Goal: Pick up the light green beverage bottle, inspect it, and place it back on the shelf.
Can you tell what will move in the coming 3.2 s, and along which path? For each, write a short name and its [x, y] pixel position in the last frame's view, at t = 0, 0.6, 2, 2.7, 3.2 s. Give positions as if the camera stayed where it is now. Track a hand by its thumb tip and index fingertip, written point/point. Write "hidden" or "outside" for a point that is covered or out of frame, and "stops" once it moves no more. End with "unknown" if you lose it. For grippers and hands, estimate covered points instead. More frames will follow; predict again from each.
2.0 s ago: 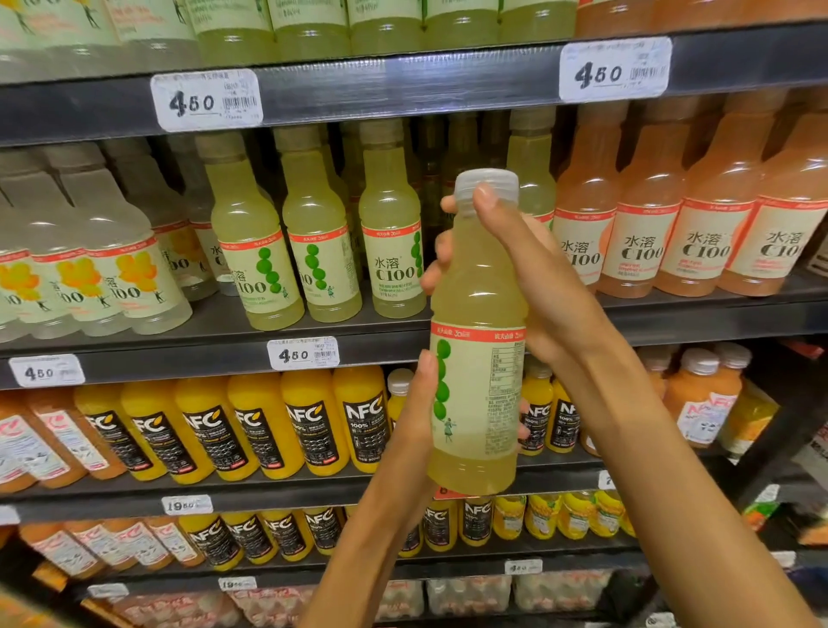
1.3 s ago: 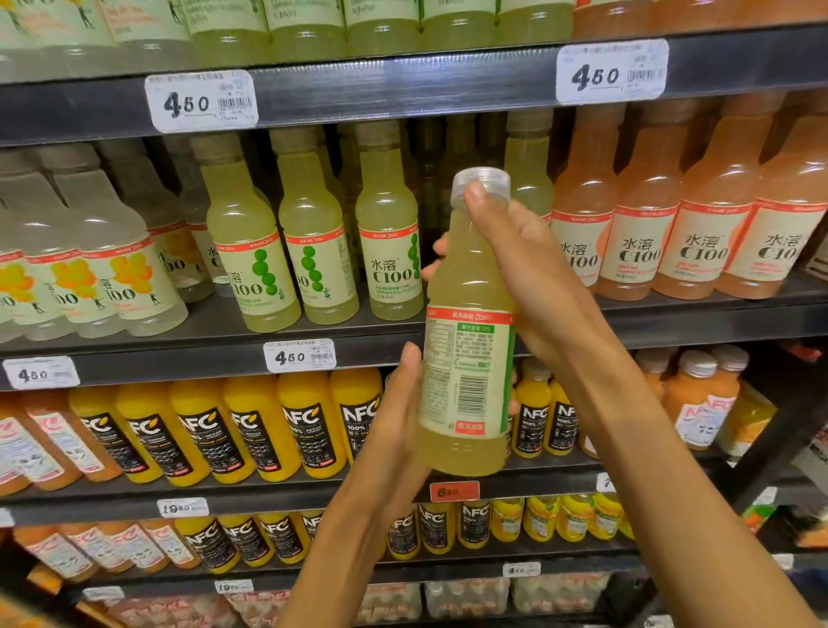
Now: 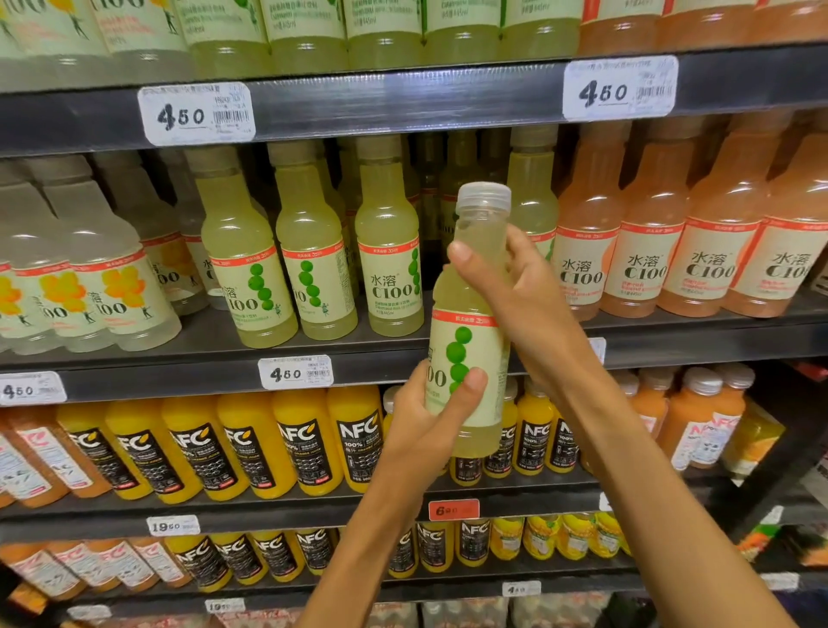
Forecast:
light green C100 bottle: [471, 324] [466, 256] [452, 235] stops
light green C100 bottle: [533, 218] [533, 218] [533, 218] [530, 256] [517, 363]
left hand: [486, 370]/[480, 356] [479, 322]/[447, 276] [469, 313]/[432, 273] [551, 333]/[496, 272] [506, 402]/[525, 391]
right hand: [452, 240]/[462, 221] [471, 174]/[465, 198] [523, 176]/[552, 151] [518, 170]/[543, 137] [513, 218]/[496, 228]

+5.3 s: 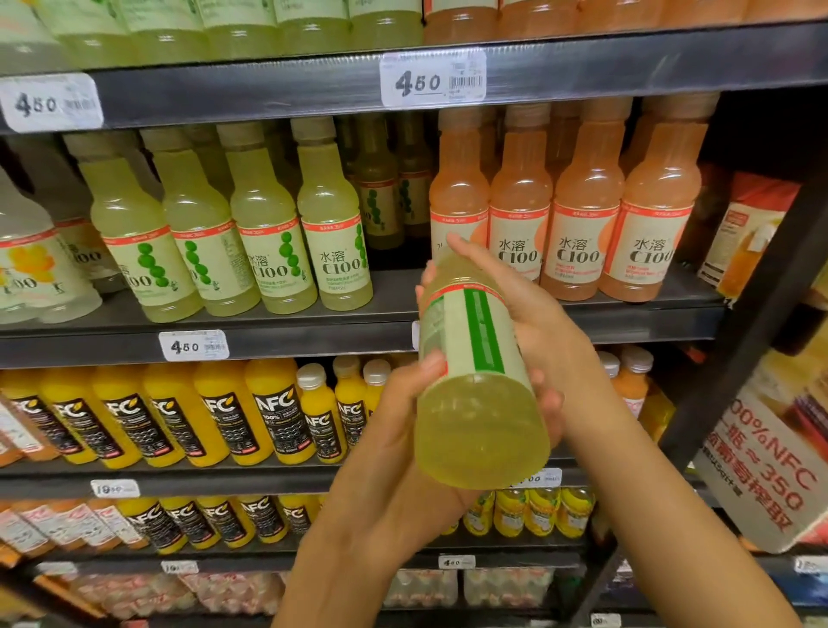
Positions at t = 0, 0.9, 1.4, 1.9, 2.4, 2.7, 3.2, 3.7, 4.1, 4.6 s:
light green C100 bottle: [471, 356] [439, 328] [449, 314] [459, 323] [445, 336] [438, 327] [418, 313] [415, 268] [393, 228] [391, 219]
left hand: [496, 380]/[513, 341] [467, 393]/[415, 323] [450, 380]/[441, 335] [424, 350]/[462, 348] [405, 338]/[483, 350] [456, 389]/[460, 359] [470, 376]/[426, 314] [440, 338]/[394, 287] [416, 293]/[367, 246] [422, 286]/[361, 251]
right hand: [444, 241]/[437, 269] [416, 293]/[418, 253] [452, 202]/[433, 226] [449, 206]/[434, 227] [434, 224]/[409, 251] [416, 216]/[407, 235] [407, 254]/[399, 197] [407, 208]/[413, 181] [390, 177]/[398, 151] [380, 185]/[415, 147]

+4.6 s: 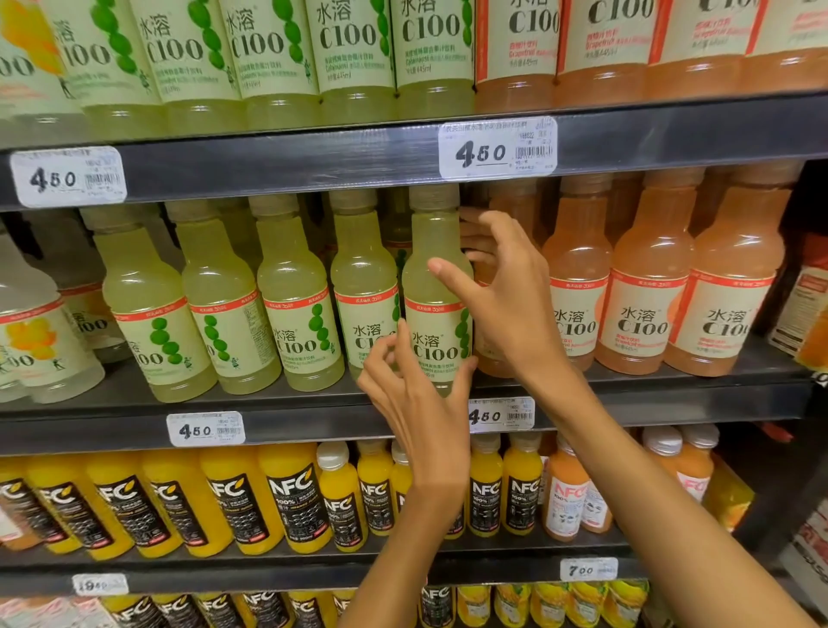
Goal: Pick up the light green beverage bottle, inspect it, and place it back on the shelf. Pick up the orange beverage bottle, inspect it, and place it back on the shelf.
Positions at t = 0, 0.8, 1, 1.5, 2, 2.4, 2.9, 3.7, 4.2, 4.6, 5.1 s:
orange C100 bottle: [495, 278] [495, 278] [495, 278] [544, 337] [545, 415] [554, 438] [573, 456] [579, 492] [584, 474] [576, 485] [595, 481]
left hand: [467, 361]/[399, 323] [457, 373]/[411, 324] [472, 375]/[430, 326] [553, 409]/[506, 346] [496, 444]/[549, 431] [501, 442]/[624, 494] [528, 464]/[649, 497] [534, 490]/[591, 457] [631, 618]/[617, 534] [614, 598]/[562, 473] [599, 585]/[580, 482]
right hand: [428, 257]/[465, 214] [489, 236]/[515, 229] [492, 227]/[530, 221] [523, 248]/[533, 219] [550, 256]/[500, 286] [572, 242]/[490, 276] [554, 265]/[505, 298] [526, 358]/[534, 378] [595, 295]/[524, 306] [627, 384]/[537, 273] [574, 331]/[524, 312]

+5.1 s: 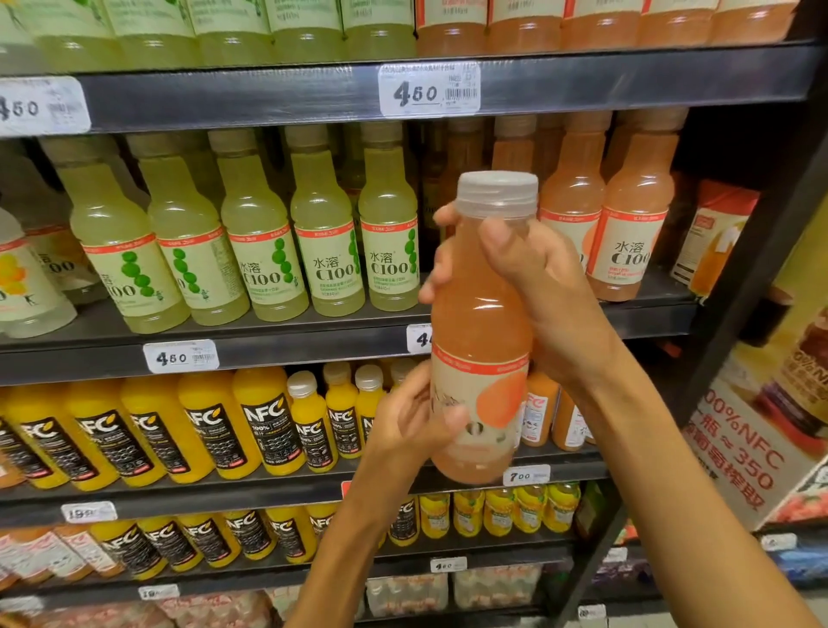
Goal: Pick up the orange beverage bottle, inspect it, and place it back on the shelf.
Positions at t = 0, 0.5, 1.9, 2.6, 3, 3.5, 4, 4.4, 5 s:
orange C100 bottle: [483, 337] [482, 345] [486, 273] [469, 228] [459, 222] [453, 217] stops
orange C100 bottle: [515, 153] [515, 153] [515, 153] [515, 153] [515, 153] [515, 153] [515, 153] [515, 153] [528, 206]
left hand: [482, 406]/[486, 357] [433, 343]/[492, 354] [455, 309]/[477, 300] [490, 298]/[438, 255] [481, 292]/[433, 250] [459, 303]/[425, 262] [454, 295]/[426, 261] [455, 288]/[435, 253] [515, 304]/[477, 255]
right hand: [461, 219]/[435, 216] [487, 192]/[436, 230] [491, 183]/[477, 182] [468, 155]/[473, 158] [453, 164]/[463, 167] [444, 170]/[472, 178] [451, 194]/[472, 167] [492, 167]/[516, 158] [508, 174]/[532, 154]

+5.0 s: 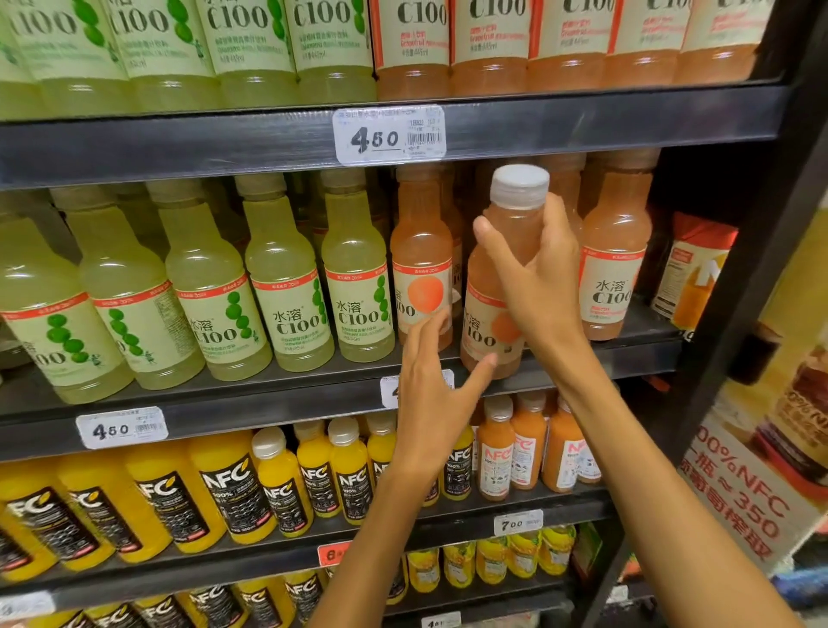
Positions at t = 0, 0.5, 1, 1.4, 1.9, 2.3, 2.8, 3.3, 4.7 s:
orange C100 bottle: [505, 276] [500, 382] [483, 424] [501, 440] [507, 373] [486, 381] [508, 381] [500, 398] [505, 275]
left hand: [496, 356]/[453, 301] [504, 426]/[532, 416] [455, 400]/[545, 429] [468, 409]/[563, 436] [531, 478]/[490, 396] [501, 452]/[434, 352] [488, 449]/[458, 384] [480, 444]/[524, 418] [525, 367]/[473, 306]
right hand: [481, 220]/[505, 197] [503, 242]/[454, 247] [481, 289]/[457, 320] [480, 311]/[467, 346] [527, 234]/[510, 212] [469, 372]/[469, 289] [489, 277]/[479, 257] [518, 259]/[440, 285] [509, 217]/[507, 196]

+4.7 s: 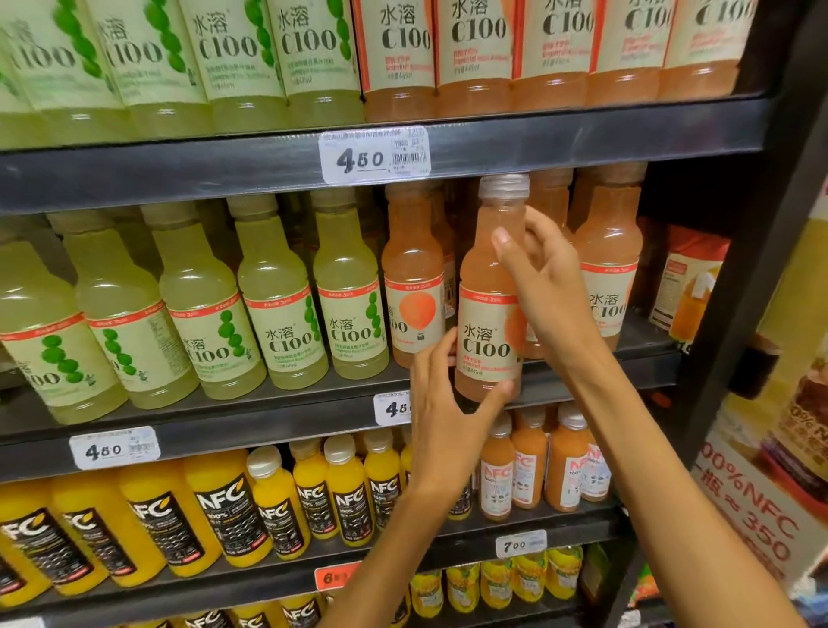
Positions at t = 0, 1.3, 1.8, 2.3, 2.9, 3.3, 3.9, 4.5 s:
orange C100 bottle: [494, 290] [476, 268] stops
orange C100 bottle: [550, 207] [550, 207] [548, 267] [557, 279] [565, 385] [561, 408] [639, 409] [704, 463]
left hand: [517, 382]/[464, 322] [492, 353]/[454, 308] [534, 361]/[496, 304] [570, 360]/[503, 300] [586, 479]/[561, 422] [544, 431]/[572, 430] [610, 404]/[653, 417] outside/[765, 463]
right hand: [496, 233]/[494, 212] [530, 220]/[572, 188] [529, 233]/[581, 184] [562, 226]/[578, 190] [544, 267]/[519, 261] [579, 257]/[531, 286] [608, 249]/[571, 271] [603, 308]/[601, 336]

